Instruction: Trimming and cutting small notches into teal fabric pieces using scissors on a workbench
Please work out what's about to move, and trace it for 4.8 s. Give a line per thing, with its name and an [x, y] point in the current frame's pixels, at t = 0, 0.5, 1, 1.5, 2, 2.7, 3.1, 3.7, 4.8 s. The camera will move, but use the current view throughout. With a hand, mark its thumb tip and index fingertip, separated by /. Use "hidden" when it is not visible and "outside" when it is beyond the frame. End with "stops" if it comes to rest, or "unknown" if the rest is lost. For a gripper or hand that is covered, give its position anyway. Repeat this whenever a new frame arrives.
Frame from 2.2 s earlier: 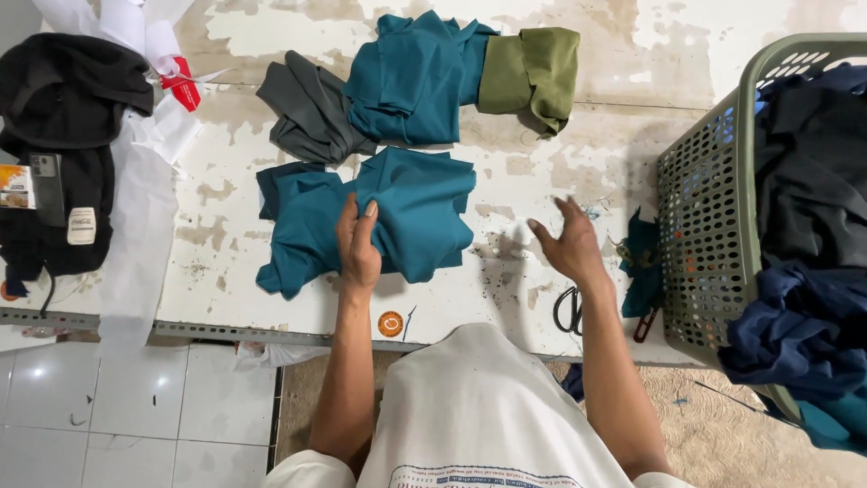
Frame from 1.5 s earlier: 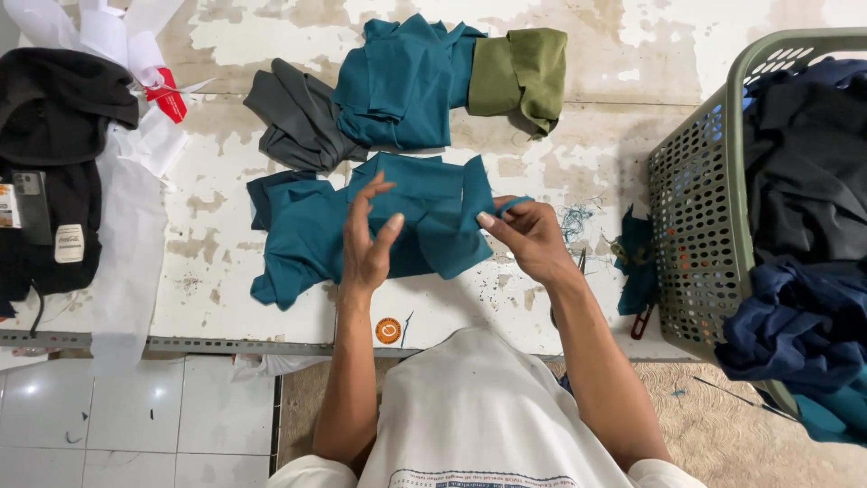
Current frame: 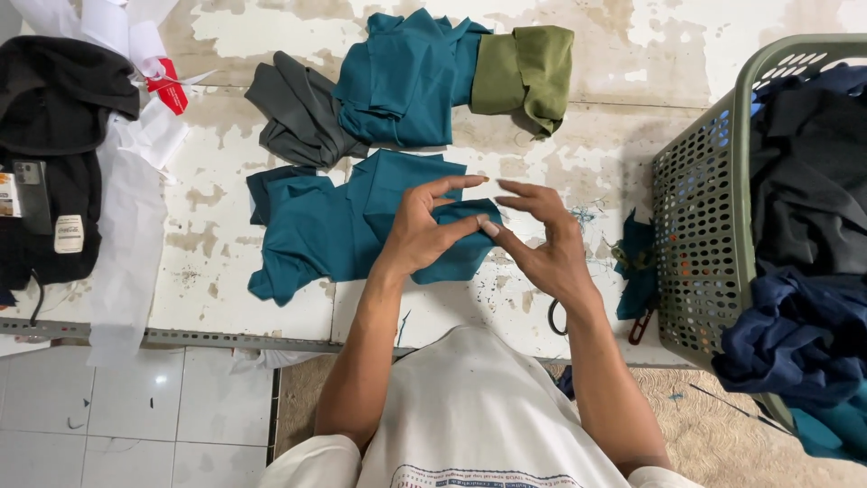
teal fabric piece: [457, 244] [459, 236] [457, 243] [456, 244] [439, 241] [447, 225] [440, 205] [438, 203] [429, 217]
black-handled scissors: [562, 306] [562, 306] [562, 306] [562, 306] [562, 306] [562, 306] [573, 289] [573, 288] [470, 200]
left hand: [491, 214]/[489, 176] [484, 217]/[487, 211] [479, 225]/[474, 232] [492, 230]/[474, 242] [456, 234]/[442, 251] [469, 214]/[433, 240] [465, 202]/[425, 223] [459, 202]/[454, 194] [459, 243]/[466, 252]
right hand: [487, 228]/[496, 199] [502, 216]/[497, 219] [509, 209]/[503, 214] [491, 223]/[488, 229] [539, 186]/[538, 199] [537, 222]/[547, 219] [560, 305]/[582, 305] [564, 296]/[575, 301] [454, 220]/[474, 214]

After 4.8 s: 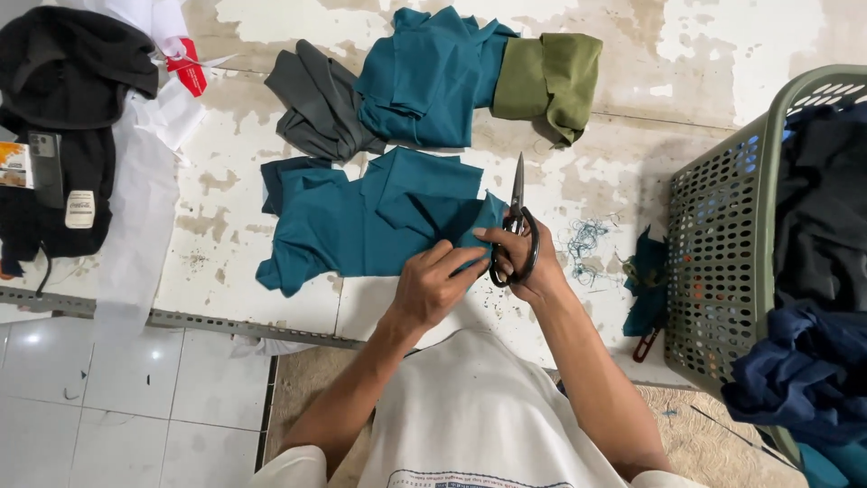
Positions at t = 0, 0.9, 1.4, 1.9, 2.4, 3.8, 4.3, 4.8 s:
teal fabric piece: [450, 224] [450, 237] [424, 251] [459, 244] [461, 244] [464, 241] stops
black-handled scissors: [515, 224] hidden hidden [537, 337] [537, 328] [545, 330] [548, 336] [552, 334]
left hand: [479, 253]/[486, 263] [482, 240]/[483, 234] [493, 245]/[483, 234] [525, 255]/[501, 241] [532, 260]/[516, 253] [530, 257]/[515, 275] [537, 260]/[515, 266] [540, 263]/[522, 270]
right hand: [475, 228]/[494, 223] [497, 212]/[514, 191] [541, 225]/[532, 210] [523, 372]/[497, 300] [522, 362]/[503, 299] [531, 366]/[501, 306] [535, 365]/[502, 304] [540, 362]/[503, 303]

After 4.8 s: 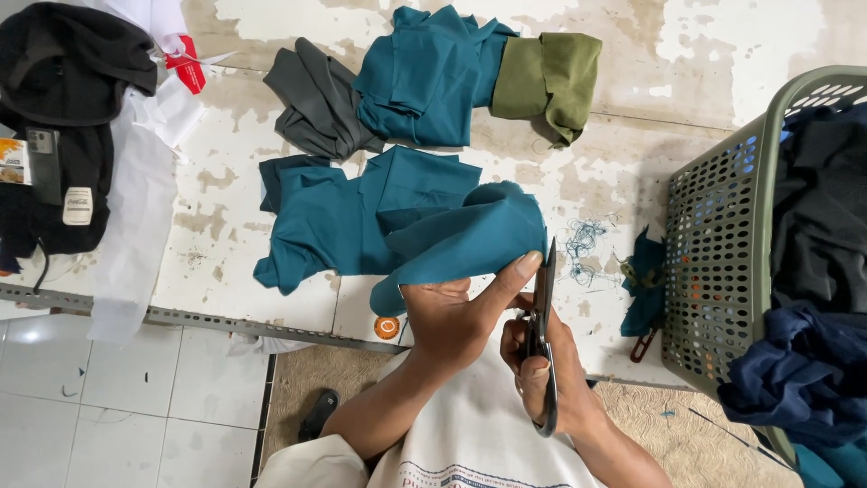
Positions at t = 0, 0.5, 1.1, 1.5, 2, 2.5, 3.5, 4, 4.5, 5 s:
teal fabric piece: [465, 240] [465, 239] [468, 237] [469, 236] [473, 236] [478, 242] stops
left hand: [535, 261]/[516, 268] [534, 261]/[512, 263] [535, 259]/[514, 262] [537, 261]/[514, 264] [540, 264]/[517, 261] [545, 266]/[528, 274] [545, 269]/[524, 279] [547, 270]/[528, 281] [549, 274]/[533, 283] [545, 276]/[518, 265]
right hand: [534, 360]/[499, 301] [532, 360]/[501, 302] [530, 355]/[503, 299] [531, 352]/[502, 305] [534, 351]/[502, 305] [557, 382]/[506, 289] [543, 355]/[506, 306] [541, 356]/[511, 319] [555, 372]/[520, 330] [546, 351]/[529, 344]

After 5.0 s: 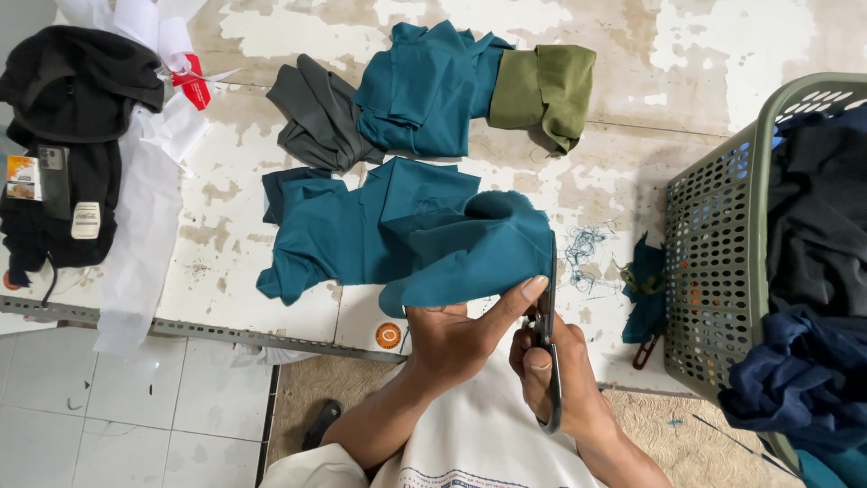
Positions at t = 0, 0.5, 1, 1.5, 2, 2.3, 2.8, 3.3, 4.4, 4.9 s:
left hand: [536, 283]/[509, 273] [536, 282]/[508, 268] [537, 278]/[509, 271] [536, 282]/[518, 276] [534, 280]/[519, 300] [525, 272]/[510, 287] [533, 273]/[521, 292] [529, 272]/[511, 273] [534, 283]/[519, 273] [538, 281]/[530, 293]
right hand: [540, 357]/[525, 350] [546, 379]/[521, 342] [545, 365]/[523, 343] [535, 347]/[523, 350] [556, 391]/[511, 292] [546, 393]/[501, 296] [536, 376]/[497, 309] [531, 371]/[494, 330] [557, 382]/[499, 315] [546, 373]/[501, 320]

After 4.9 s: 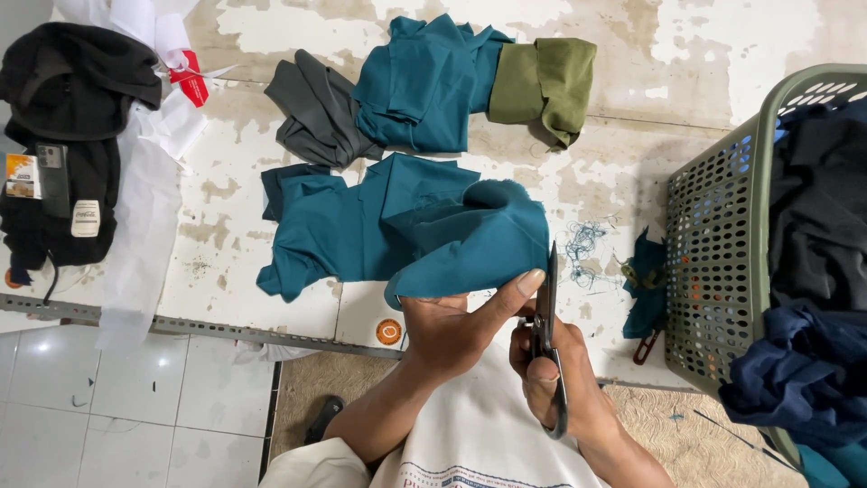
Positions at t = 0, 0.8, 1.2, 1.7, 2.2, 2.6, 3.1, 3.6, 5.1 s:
teal fabric piece: [474, 248] [470, 247] [461, 265] [455, 279] [478, 292] [475, 292] [478, 297] [472, 293] [474, 303]
black-handled scissors: [546, 333] [565, 292] [591, 233] [618, 219] [605, 224] [638, 228] [637, 253] [556, 342] [545, 332]
left hand: [537, 277]/[528, 289] [537, 282]/[525, 250] [510, 306]/[512, 266] [494, 322]/[505, 296] [469, 304]/[470, 257] [508, 274]/[508, 284] [505, 276]/[505, 274] [497, 270]/[492, 268] [521, 286]/[516, 273]
right hand: [545, 368]/[500, 316] [585, 311]/[519, 271] [554, 232]/[546, 215] [532, 221]/[563, 205] [520, 247]/[543, 220] [553, 246]/[575, 220] [599, 252]/[593, 230] [523, 377]/[523, 312] [517, 337]/[531, 317]

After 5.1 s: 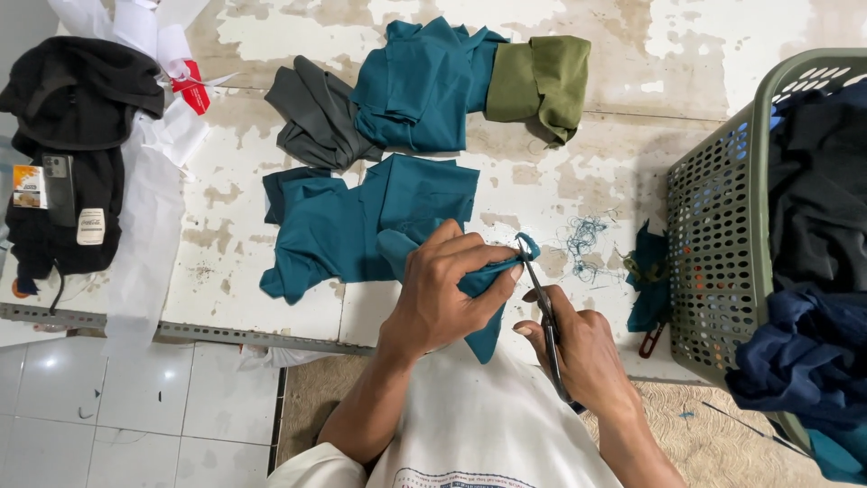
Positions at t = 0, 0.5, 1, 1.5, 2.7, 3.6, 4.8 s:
teal fabric piece: [474, 287] [474, 281] [470, 273] [475, 312] [479, 314] [482, 313] [474, 260]
black-handled scissors: [547, 319] [567, 297] [566, 308] [548, 340] [544, 342] [546, 339] [582, 300]
left hand: [520, 268]/[515, 256] [510, 256]/[515, 249] [476, 252]/[469, 267] [500, 285]/[449, 295] [505, 286]/[479, 303] [509, 283]/[492, 299] [472, 228]/[472, 237]
right hand: [519, 323]/[533, 305] [541, 299]/[537, 285] [546, 311]/[559, 300] [531, 358]/[517, 320] [525, 357]/[536, 348] [513, 376]/[533, 333] [573, 307]/[596, 296]

